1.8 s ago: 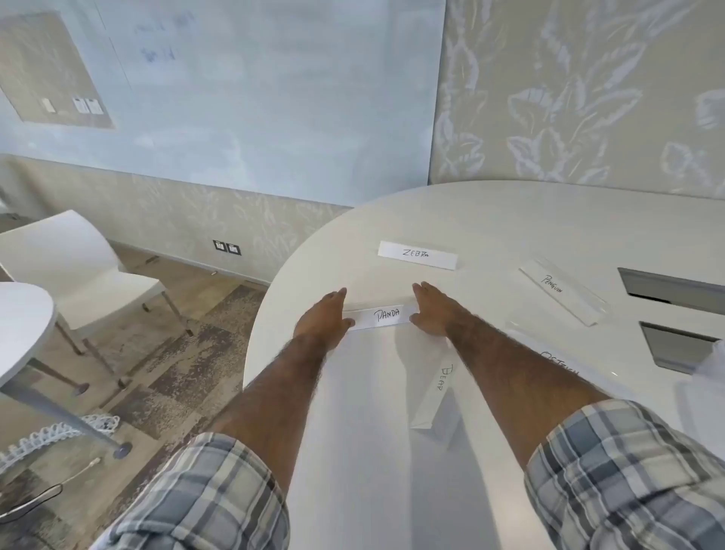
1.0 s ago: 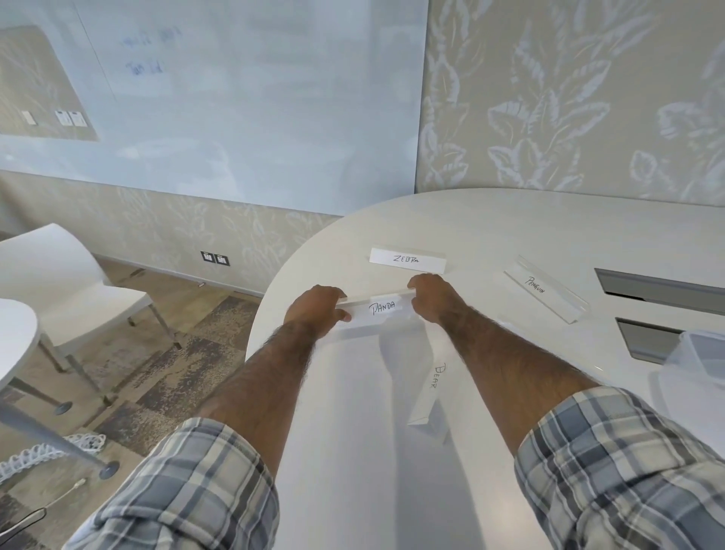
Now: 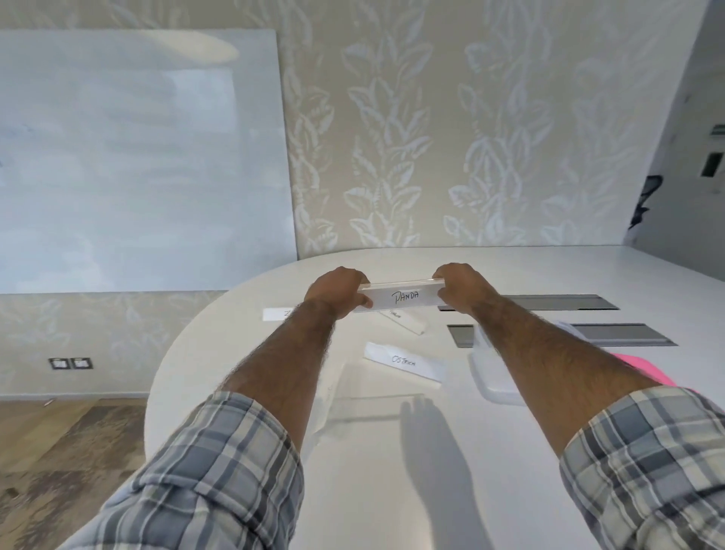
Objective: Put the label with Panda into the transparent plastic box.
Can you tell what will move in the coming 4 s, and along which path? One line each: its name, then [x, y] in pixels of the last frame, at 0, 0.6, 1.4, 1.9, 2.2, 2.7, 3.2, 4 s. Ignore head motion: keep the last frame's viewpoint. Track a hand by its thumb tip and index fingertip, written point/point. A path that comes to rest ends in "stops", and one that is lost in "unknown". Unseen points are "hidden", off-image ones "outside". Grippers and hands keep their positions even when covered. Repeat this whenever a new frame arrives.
Panda name label: [402, 295] [533, 287] [542, 329] [537, 339] [538, 347] [533, 353] stops
left hand: [367, 304]/[366, 287] [495, 295]/[490, 281] [508, 330]/[503, 314] [500, 339]/[497, 330] [494, 341]/[496, 339] [491, 350]/[489, 344] [487, 347]/[487, 347] [497, 310]/[485, 295]
right hand: [451, 290]/[436, 280] [577, 280]/[557, 271] [569, 325]/[562, 319] [566, 335]/[555, 331] [566, 338]/[558, 338] [560, 339]/[550, 342] [561, 339]/[551, 344] [521, 319]/[521, 301]

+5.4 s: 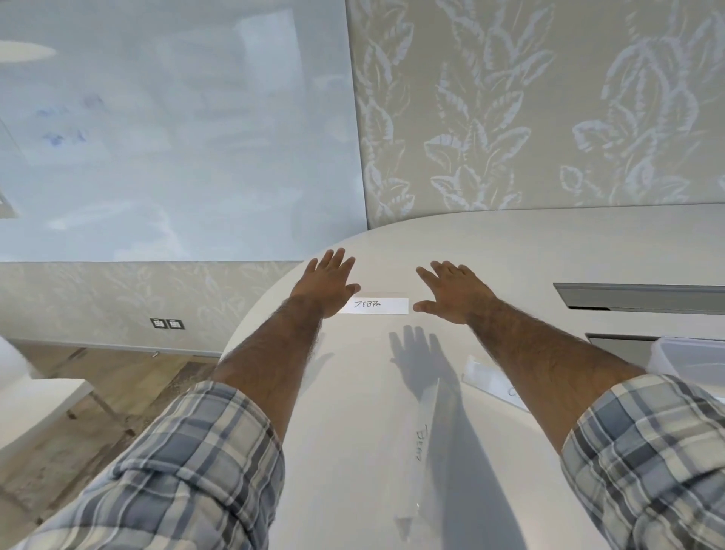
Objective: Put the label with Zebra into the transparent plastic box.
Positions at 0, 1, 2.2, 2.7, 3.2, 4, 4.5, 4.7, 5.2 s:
Zebra name label: [369, 305] [372, 308] [387, 301] [486, 286] outside outside outside outside outside
left hand: [354, 283]/[349, 256] [351, 307]/[354, 296] [353, 305]/[363, 293] [451, 292]/[458, 277] [683, 339]/[677, 311] outside outside outside/[722, 414] [723, 446]/[718, 426]
right hand: [417, 302]/[422, 266] [402, 307]/[404, 297] [427, 296]/[420, 283] [546, 284]/[534, 264] outside outside outside outside outside

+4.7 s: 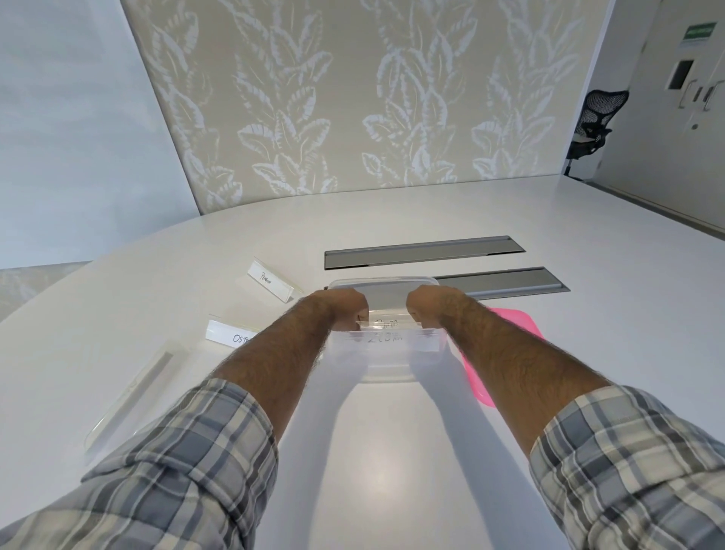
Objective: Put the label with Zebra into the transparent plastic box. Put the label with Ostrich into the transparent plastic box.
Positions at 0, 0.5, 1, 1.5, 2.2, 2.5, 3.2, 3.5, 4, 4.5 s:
Ostrich name label: [240, 338] [240, 338] [240, 338] [240, 338] [240, 338] [240, 338] [248, 340] [250, 338] [242, 316] [274, 290]
left hand: [354, 331]/[357, 325] [353, 345]/[356, 333] [351, 328]/[359, 319] [295, 283]/[295, 283] [198, 337]/[205, 313] [203, 334]/[220, 302] [213, 333]/[230, 316] [214, 334]/[230, 321] [204, 314]/[218, 302] [233, 290]/[245, 274]
right hand: [431, 313]/[426, 321] [427, 315]/[425, 318] [421, 320]/[417, 316] [368, 290]/[372, 291] [268, 324]/[279, 309] [264, 335]/[279, 316] [269, 349]/[280, 329] [275, 346]/[283, 326] [274, 319]/[280, 299] [311, 291]/[314, 268]

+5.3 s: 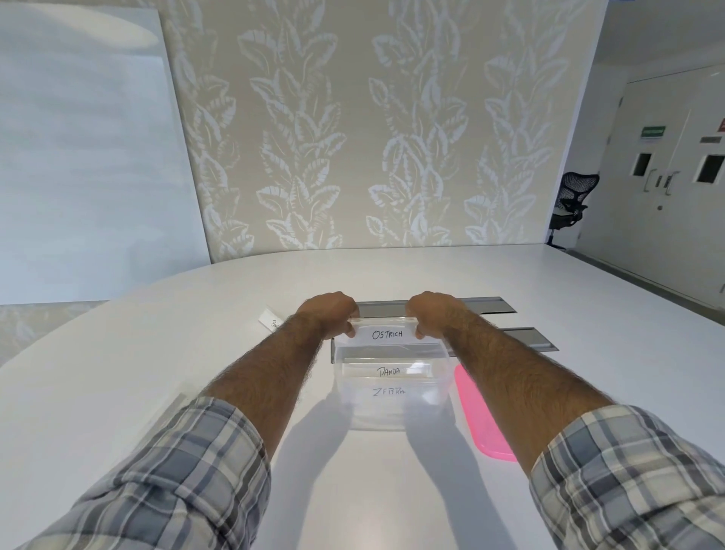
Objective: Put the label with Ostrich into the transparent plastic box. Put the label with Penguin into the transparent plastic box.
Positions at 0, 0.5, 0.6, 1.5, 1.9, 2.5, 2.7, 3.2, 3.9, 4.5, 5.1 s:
Ostrich name label: [386, 333] [391, 347] [391, 349] [391, 366] stops
left hand: [349, 333]/[352, 319] [352, 344]/[358, 335] [350, 345]/[359, 338] [353, 360]/[356, 354] [354, 364]/[356, 355] [363, 340]/[365, 334] [347, 326]/[348, 317] [283, 302]/[280, 278] [255, 313]/[258, 291] [249, 318]/[252, 299] [244, 333]/[250, 306]
right hand: [423, 334]/[415, 315] [427, 343]/[419, 328] [427, 345]/[419, 331] [427, 360]/[420, 349] [424, 366]/[417, 353] [401, 347]/[408, 341] [378, 338]/[393, 324] [323, 317]/[338, 284] [276, 322]/[296, 299] [293, 327]/[295, 324] [295, 325]/[281, 320]

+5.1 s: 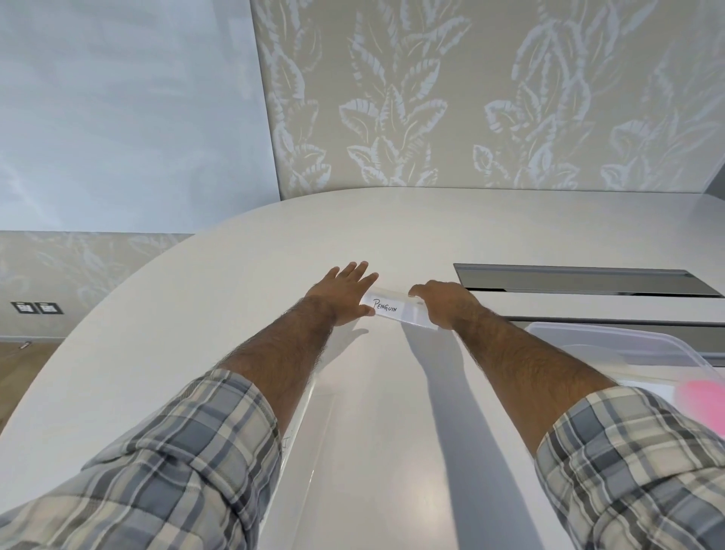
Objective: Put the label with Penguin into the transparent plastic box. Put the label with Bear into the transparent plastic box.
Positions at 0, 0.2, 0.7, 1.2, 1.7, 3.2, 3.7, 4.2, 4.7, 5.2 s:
Penguin name label: [394, 308] [394, 313] [395, 322] [407, 315] [516, 291] [633, 413] [627, 429] stops
left hand: [370, 308]/[374, 270] [362, 316]/[373, 277] [356, 324]/[366, 305] [367, 314]/[377, 292] [463, 297]/[470, 269] [586, 399]/[581, 381] [576, 399]/[575, 392] [598, 404]/[584, 385] [602, 370]/[558, 315] [384, 422]/[359, 364]
right hand: [438, 303]/[412, 292] [441, 305]/[413, 296] [430, 318]/[422, 305] [448, 308]/[439, 291] [569, 289]/[553, 267] [700, 419]/[677, 393] [691, 404]/[708, 419] [664, 411]/[677, 400] [629, 366]/[628, 291] [474, 412]/[471, 335]

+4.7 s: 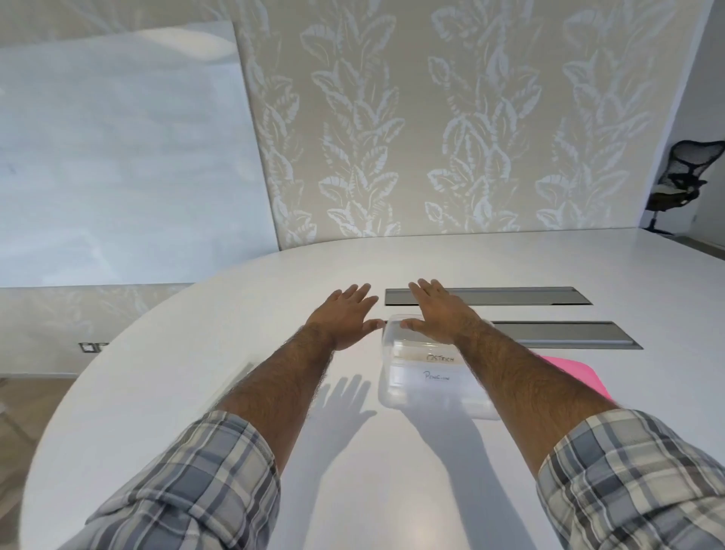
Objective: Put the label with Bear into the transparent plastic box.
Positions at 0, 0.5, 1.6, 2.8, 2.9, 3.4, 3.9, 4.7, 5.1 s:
Bear name label: hidden hidden [274, 394] [294, 387] [294, 388] [292, 387] [305, 363] [398, 315] [430, 328]
left hand: [380, 321]/[373, 297] [255, 345]/[253, 322] [233, 408]/[249, 379] [231, 379]/[254, 359] [232, 377]/[251, 362] [219, 385]/[242, 376] [237, 360]/[256, 350] [357, 316]/[366, 302] [393, 317]/[404, 307]
right hand: [403, 321]/[415, 282] [303, 341]/[317, 307] [254, 369]/[278, 342] [293, 379]/[293, 378] [293, 379]/[293, 375] [288, 386]/[290, 375] [305, 364]/[309, 350] [432, 315]/[428, 301] [470, 325]/[464, 314]

